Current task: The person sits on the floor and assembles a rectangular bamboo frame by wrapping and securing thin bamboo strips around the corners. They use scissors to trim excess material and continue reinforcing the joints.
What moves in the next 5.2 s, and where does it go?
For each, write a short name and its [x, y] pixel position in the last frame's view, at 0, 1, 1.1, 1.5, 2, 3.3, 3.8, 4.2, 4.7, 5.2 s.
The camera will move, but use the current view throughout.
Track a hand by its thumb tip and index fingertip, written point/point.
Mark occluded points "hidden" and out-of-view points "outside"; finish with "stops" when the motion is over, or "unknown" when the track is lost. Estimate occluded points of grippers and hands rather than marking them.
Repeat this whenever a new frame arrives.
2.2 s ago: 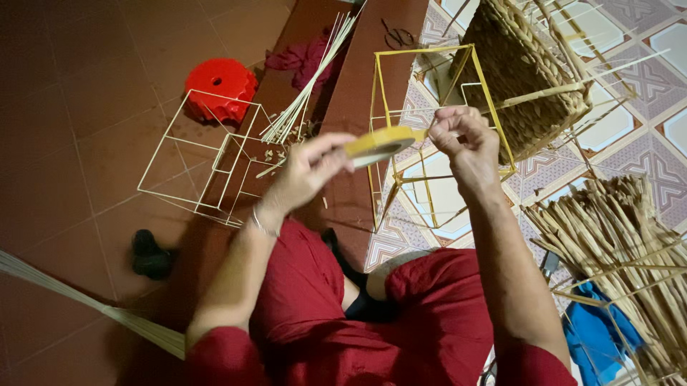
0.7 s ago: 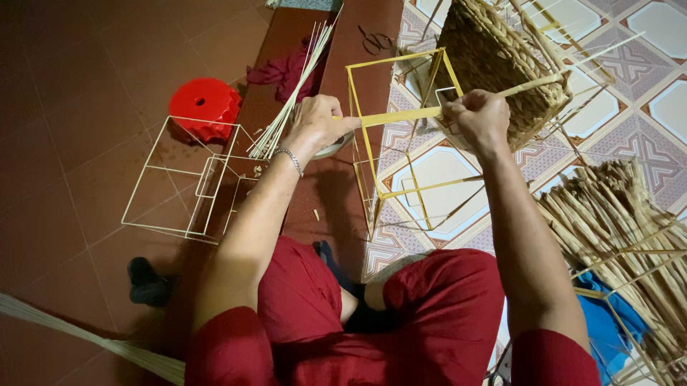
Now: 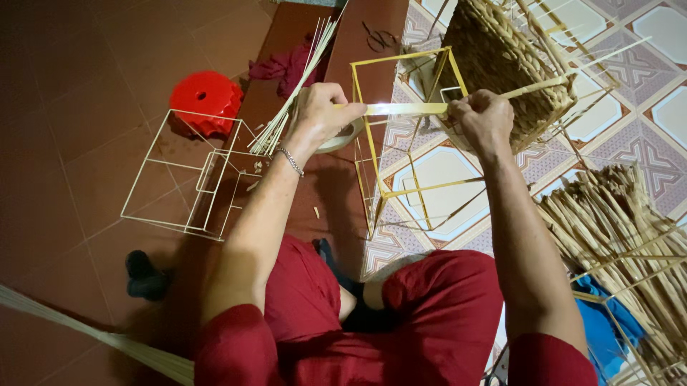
roll of yellow tape: [335, 130] [330, 139] [329, 138] [320, 135] [323, 138] [389, 161] [407, 168] [387, 181] [388, 177] [392, 168]
yellow-taped rectangular frame: [416, 137] [416, 137] [416, 137] [414, 139] [417, 139] [445, 156] [474, 174] [460, 162] [455, 151] [455, 144]
large black scissors: hidden [503, 363] [503, 363] [503, 363] [503, 363] [503, 363] [503, 370] [506, 371] [501, 373] [530, 281]
left hand: [359, 111]/[341, 116] [382, 124]/[374, 124] [380, 129]/[369, 128] [374, 124]/[370, 127] [376, 124]/[372, 124] [409, 142]/[408, 141] [407, 152]/[408, 145] [399, 157]/[398, 159] [398, 156]/[399, 154] [402, 149]/[404, 149]
right hand: [456, 105]/[458, 108] [444, 109]/[449, 112] [444, 109]/[447, 118] [438, 111]/[454, 98] [457, 118]/[450, 117] [527, 142]/[530, 126] [483, 378]/[501, 384] [484, 372]/[504, 385] [482, 385]/[510, 377] [579, 302]/[544, 320]

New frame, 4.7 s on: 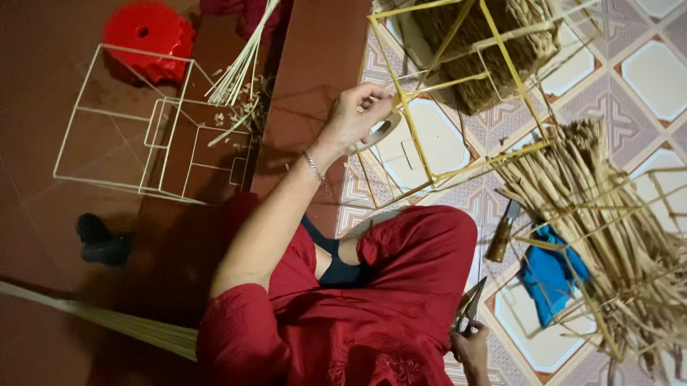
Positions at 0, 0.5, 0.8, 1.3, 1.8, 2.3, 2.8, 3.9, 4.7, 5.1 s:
roll of yellow tape: [375, 129] [380, 119] [378, 119] [381, 124] [376, 127] [295, 174] [354, 224] [337, 132] [339, 225] [362, 222]
yellow-taped rectangular frame: [451, 102] [453, 93] [449, 94] [443, 97] [444, 98] [445, 108] [445, 108] [377, 99] [359, 112] [372, 123]
large black scissors: [468, 314] [523, 246] [437, 194] [395, 165] [394, 161] [354, 225] [352, 251] [368, 251] stops
left hand: [387, 105]/[388, 103] [394, 97]/[395, 98] [393, 98]/[396, 95] [398, 99]/[396, 101] [393, 97]/[392, 99] [296, 150]/[297, 149] [360, 212]/[360, 209] [334, 97]/[336, 98] [346, 204]/[350, 203] [366, 214]/[373, 209]
right hand: [450, 324]/[473, 316] [566, 262]/[525, 276] [514, 182]/[487, 232] [462, 143]/[459, 191] [440, 151]/[443, 186] [355, 244]/[365, 218] [345, 265]/[351, 258] [424, 185]/[418, 183] [425, 158]/[415, 154] [394, 211]/[392, 203]

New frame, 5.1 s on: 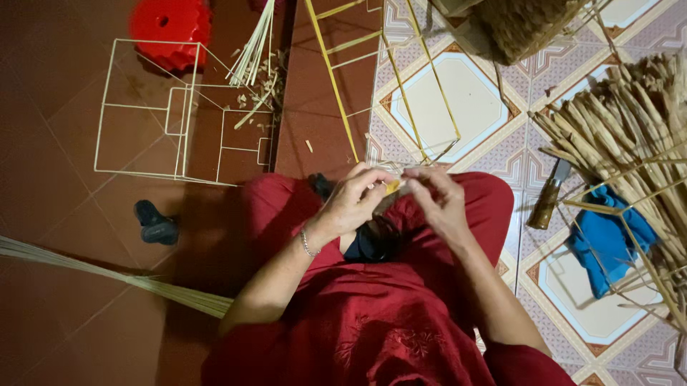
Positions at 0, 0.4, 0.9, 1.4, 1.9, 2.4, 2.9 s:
roll of yellow tape: [379, 195] [385, 217] [385, 239] [375, 216] [383, 189] [367, 199] hidden
left hand: [382, 188]/[389, 181] [390, 213]/[394, 204] [381, 269]/[374, 240] [391, 217]/[389, 200] [406, 181]/[398, 174] [383, 189]/[382, 188] [359, 172]/[337, 175]
right hand: [415, 181]/[412, 173] [401, 211]/[404, 208] [416, 221]/[416, 221] [454, 168]/[459, 172] [465, 143]/[466, 145] [459, 143]/[476, 137] [455, 143]/[468, 141]

